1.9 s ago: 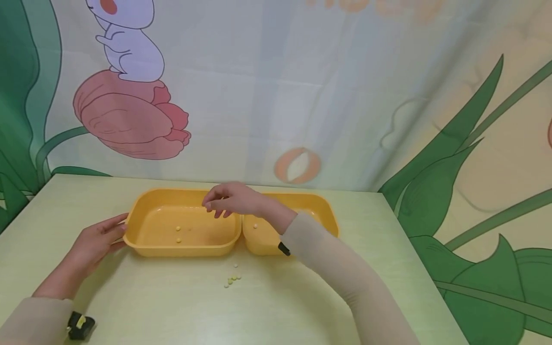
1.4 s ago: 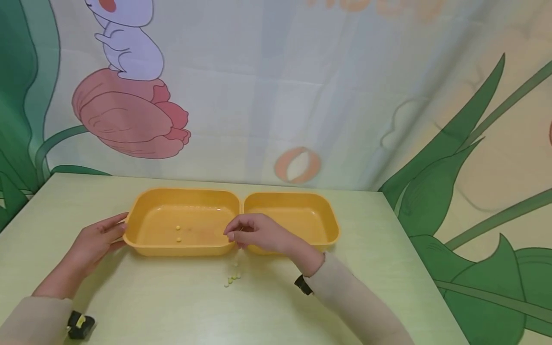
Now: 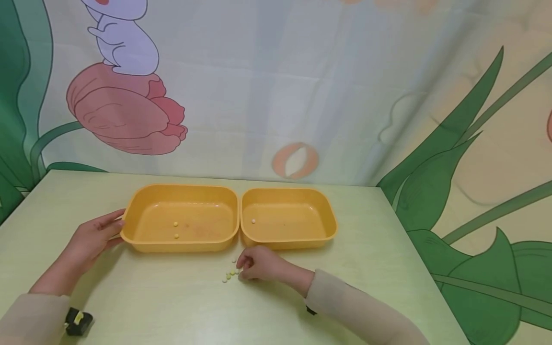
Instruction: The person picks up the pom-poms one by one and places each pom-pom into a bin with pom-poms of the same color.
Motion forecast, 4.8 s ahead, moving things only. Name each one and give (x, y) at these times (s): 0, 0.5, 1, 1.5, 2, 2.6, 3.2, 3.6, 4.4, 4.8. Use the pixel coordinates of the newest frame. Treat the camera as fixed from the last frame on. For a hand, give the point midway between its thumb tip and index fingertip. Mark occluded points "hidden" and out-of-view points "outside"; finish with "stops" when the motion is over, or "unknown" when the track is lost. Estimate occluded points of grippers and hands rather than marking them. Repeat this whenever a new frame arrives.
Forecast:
white pom-pom: (237, 272) (237, 271) (236, 267) (244, 258) (252, 246) (264, 224) (269, 205) (270, 204) (266, 214) (266, 218)
right hand: (243, 266) (241, 266) (241, 261) (247, 254) (256, 243) (267, 223) (272, 204) (272, 204) (270, 212) (269, 216)

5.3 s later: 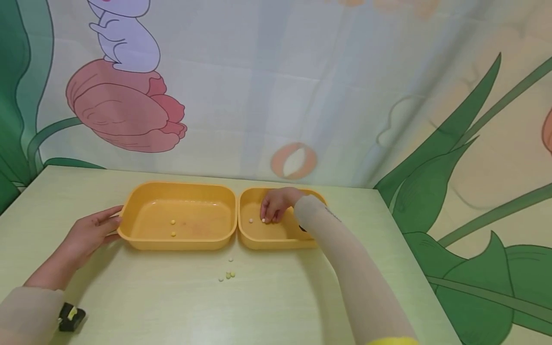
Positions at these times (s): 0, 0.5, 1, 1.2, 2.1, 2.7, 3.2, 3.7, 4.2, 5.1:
right hand: (267, 218) (266, 217) (266, 217) (265, 215) (266, 212) (245, 262) (240, 267) (238, 268) (239, 268) (242, 264)

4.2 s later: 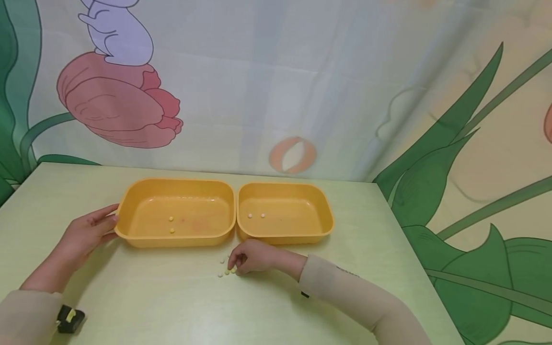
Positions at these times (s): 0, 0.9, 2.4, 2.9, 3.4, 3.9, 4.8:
yellow pom-pom: (233, 270) (234, 267) (196, 194) (178, 189) (171, 191) (171, 205) (181, 211)
right hand: (238, 264) (241, 260) (205, 193) (188, 188) (180, 191) (180, 203) (193, 207)

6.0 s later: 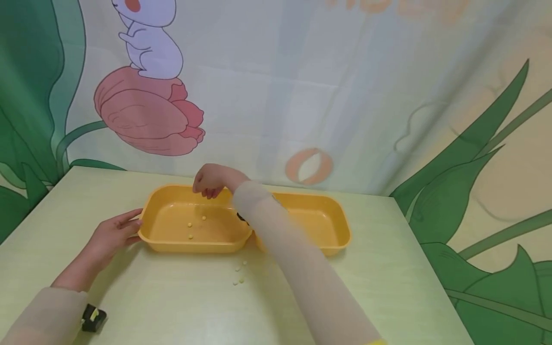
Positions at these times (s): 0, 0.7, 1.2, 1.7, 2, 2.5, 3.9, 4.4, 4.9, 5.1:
white pom-pom: (244, 263) (244, 263) (244, 263) (244, 263) (244, 263) (244, 263) (259, 270) (278, 253) (290, 227) (292, 214)
right hand: (202, 190) (243, 201) (263, 246) (259, 259) (254, 263) (250, 259) (263, 264) (281, 249) (292, 225) (294, 214)

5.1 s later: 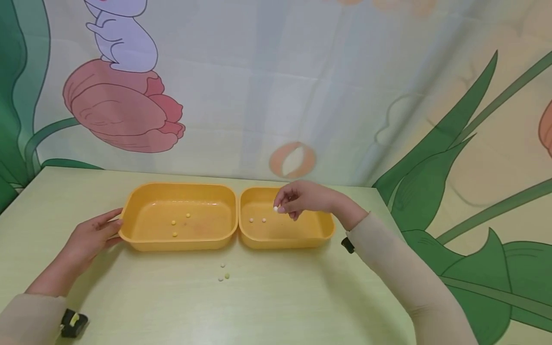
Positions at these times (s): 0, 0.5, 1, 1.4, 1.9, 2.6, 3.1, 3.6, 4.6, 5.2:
white pom-pom: (276, 208) (274, 192) (274, 191) (274, 203) (276, 214) (276, 220) stops
right hand: (278, 208) (277, 192) (277, 191) (277, 201) (278, 212) (277, 217) (277, 216) (281, 212) (270, 225) (244, 255)

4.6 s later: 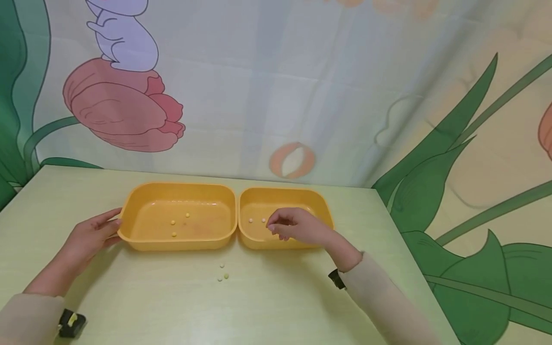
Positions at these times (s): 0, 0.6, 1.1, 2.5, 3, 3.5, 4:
yellow pom-pom: (226, 276) (226, 276) (226, 276) (230, 272) (227, 248) (223, 232) (212, 217)
right hand: (269, 225) (243, 256) (234, 267) (237, 264) (233, 244) (230, 229) (220, 215)

